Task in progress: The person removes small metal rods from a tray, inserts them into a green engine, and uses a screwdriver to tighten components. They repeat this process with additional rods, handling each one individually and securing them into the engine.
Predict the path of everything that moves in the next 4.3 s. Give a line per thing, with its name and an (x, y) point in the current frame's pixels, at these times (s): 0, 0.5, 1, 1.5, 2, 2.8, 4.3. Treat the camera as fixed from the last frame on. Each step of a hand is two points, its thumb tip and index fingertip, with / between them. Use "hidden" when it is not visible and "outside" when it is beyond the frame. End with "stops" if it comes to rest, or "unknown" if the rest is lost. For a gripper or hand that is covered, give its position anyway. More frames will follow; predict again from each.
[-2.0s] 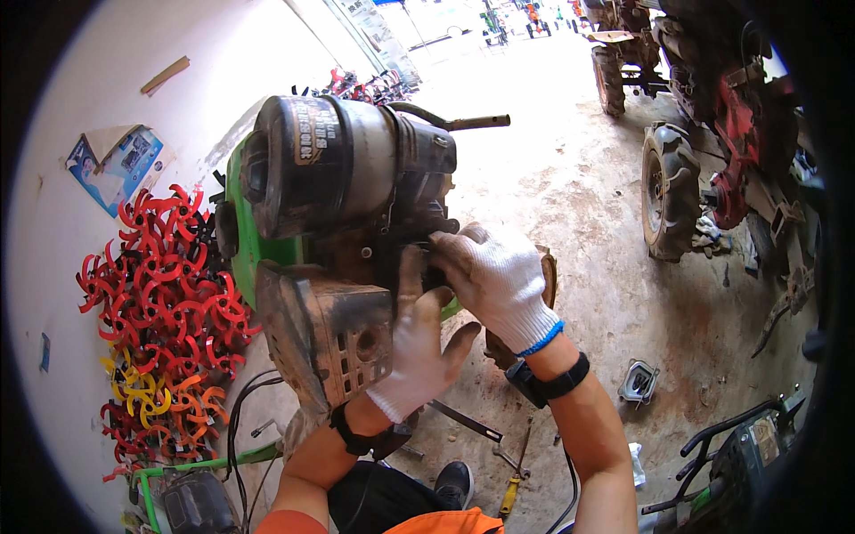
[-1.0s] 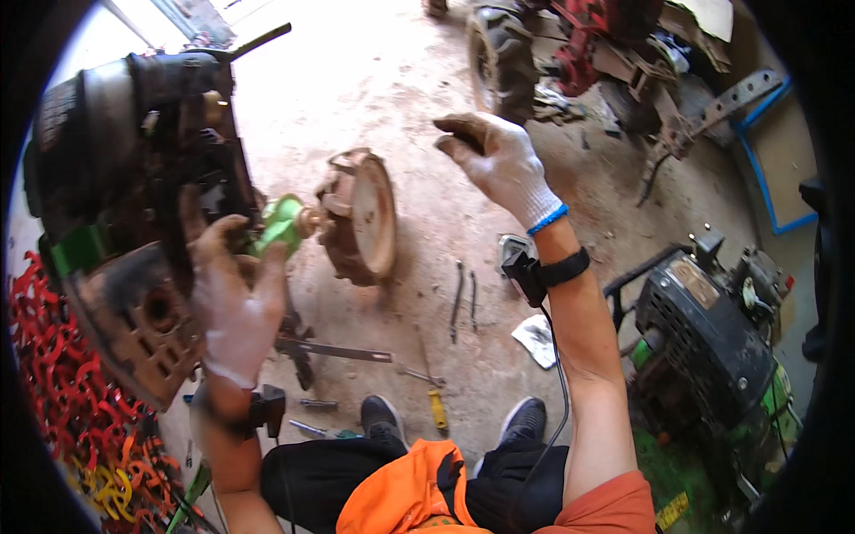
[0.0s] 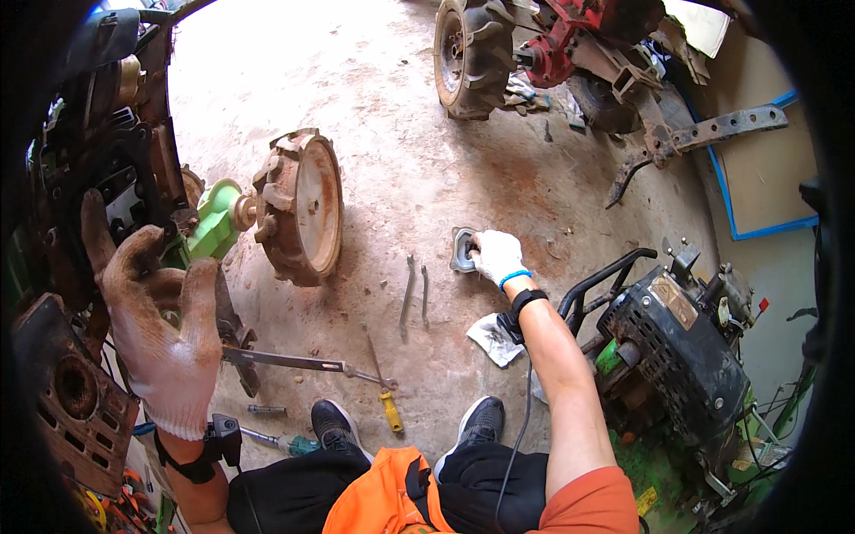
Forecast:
small dark metal nut: hidden hidden hidden hidden (241, 152) (115, 203) (135, 193)
left hand: (193, 268)/(152, 233) (194, 268)/(152, 230) (200, 271)/(150, 232) (208, 266)/(159, 228) (208, 259)/(166, 228) (211, 262)/(173, 222) (245, 303)/(213, 280)
right hand: (471, 253)/(476, 248) (462, 254)/(470, 248) (466, 246)/(468, 242) (475, 213)/(475, 203) (262, 178)/(259, 119) (134, 207)/(108, 167) (149, 193)/(161, 170)

